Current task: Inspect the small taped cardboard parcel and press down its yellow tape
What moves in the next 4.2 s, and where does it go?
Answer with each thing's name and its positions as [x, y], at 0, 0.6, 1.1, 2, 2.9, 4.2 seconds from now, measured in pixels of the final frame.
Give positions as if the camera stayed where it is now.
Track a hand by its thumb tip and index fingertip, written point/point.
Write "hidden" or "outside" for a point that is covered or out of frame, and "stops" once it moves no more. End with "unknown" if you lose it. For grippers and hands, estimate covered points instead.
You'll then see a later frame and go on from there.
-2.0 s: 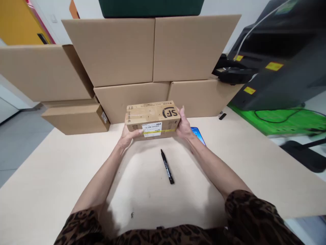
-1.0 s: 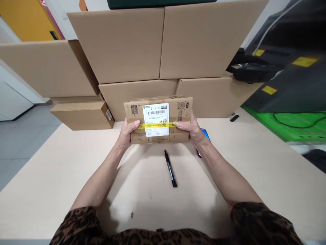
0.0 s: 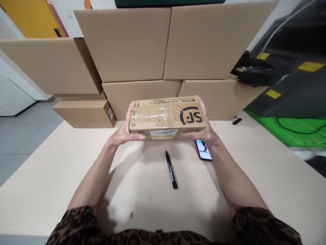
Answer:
small cardboard parcel with yellow tape: [167, 118] [159, 124] [154, 109] [165, 121] [162, 120] [168, 121]
left hand: [143, 138]/[139, 103] [121, 106]/[136, 104] [124, 111]/[132, 109] [145, 128]/[141, 108] [147, 137]/[132, 97] unknown
right hand: [182, 137]/[191, 95] [172, 145]/[180, 108] [182, 127]/[181, 104] [181, 125]/[182, 107] [176, 139]/[186, 96] [175, 148]/[196, 94]

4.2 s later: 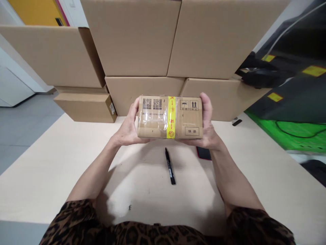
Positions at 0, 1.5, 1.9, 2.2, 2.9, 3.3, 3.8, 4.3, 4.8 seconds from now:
small cardboard parcel with yellow tape: [170, 118] [166, 117] [162, 116] [162, 123] [166, 123] [167, 118] [165, 124] [163, 122] [168, 115]

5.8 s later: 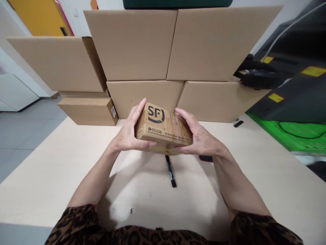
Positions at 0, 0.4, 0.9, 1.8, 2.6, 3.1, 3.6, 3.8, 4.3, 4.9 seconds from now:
small cardboard parcel with yellow tape: [163, 128] [164, 117] [166, 121] [164, 130] [164, 123] [164, 121] [161, 121] [163, 120] [162, 121] [159, 122]
left hand: [152, 148]/[146, 98] [144, 142]/[135, 93] [153, 141]/[145, 100] [137, 116]/[143, 103] [157, 130]/[162, 118] [161, 133]/[164, 116] [172, 138]/[162, 115] [173, 140]/[166, 118] [170, 135]/[161, 112] [169, 134]/[153, 108]
right hand: [172, 153]/[171, 109] [184, 143]/[191, 98] [178, 138]/[185, 98] [172, 139]/[174, 109] [174, 132]/[179, 106] [173, 130]/[183, 106] [171, 131]/[182, 107] [172, 129]/[184, 107] [171, 130]/[183, 107] [169, 132]/[180, 108]

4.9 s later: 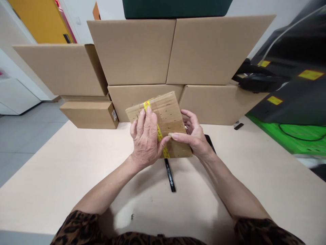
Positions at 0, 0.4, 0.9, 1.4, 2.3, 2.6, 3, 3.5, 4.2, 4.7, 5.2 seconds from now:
small cardboard parcel with yellow tape: [160, 126] [162, 124] [162, 124] [156, 131] [162, 121] [164, 120] [163, 119] [165, 119] [161, 122] stops
left hand: [169, 138]/[153, 113] [167, 138]/[161, 117] [157, 133]/[154, 117] [147, 122]/[148, 113] [176, 151]/[164, 117] [177, 152]/[166, 117] [165, 143]/[149, 106] [173, 148]/[166, 116] [168, 142]/[166, 120] [173, 144]/[163, 118] [165, 138]/[163, 119]
right hand: [170, 136]/[180, 112] [172, 133]/[183, 111] [170, 134]/[182, 111] [163, 141]/[174, 116] [174, 134]/[187, 111] [174, 132]/[189, 110] [175, 132]/[189, 109] [176, 132]/[191, 109] [171, 135]/[185, 111] stops

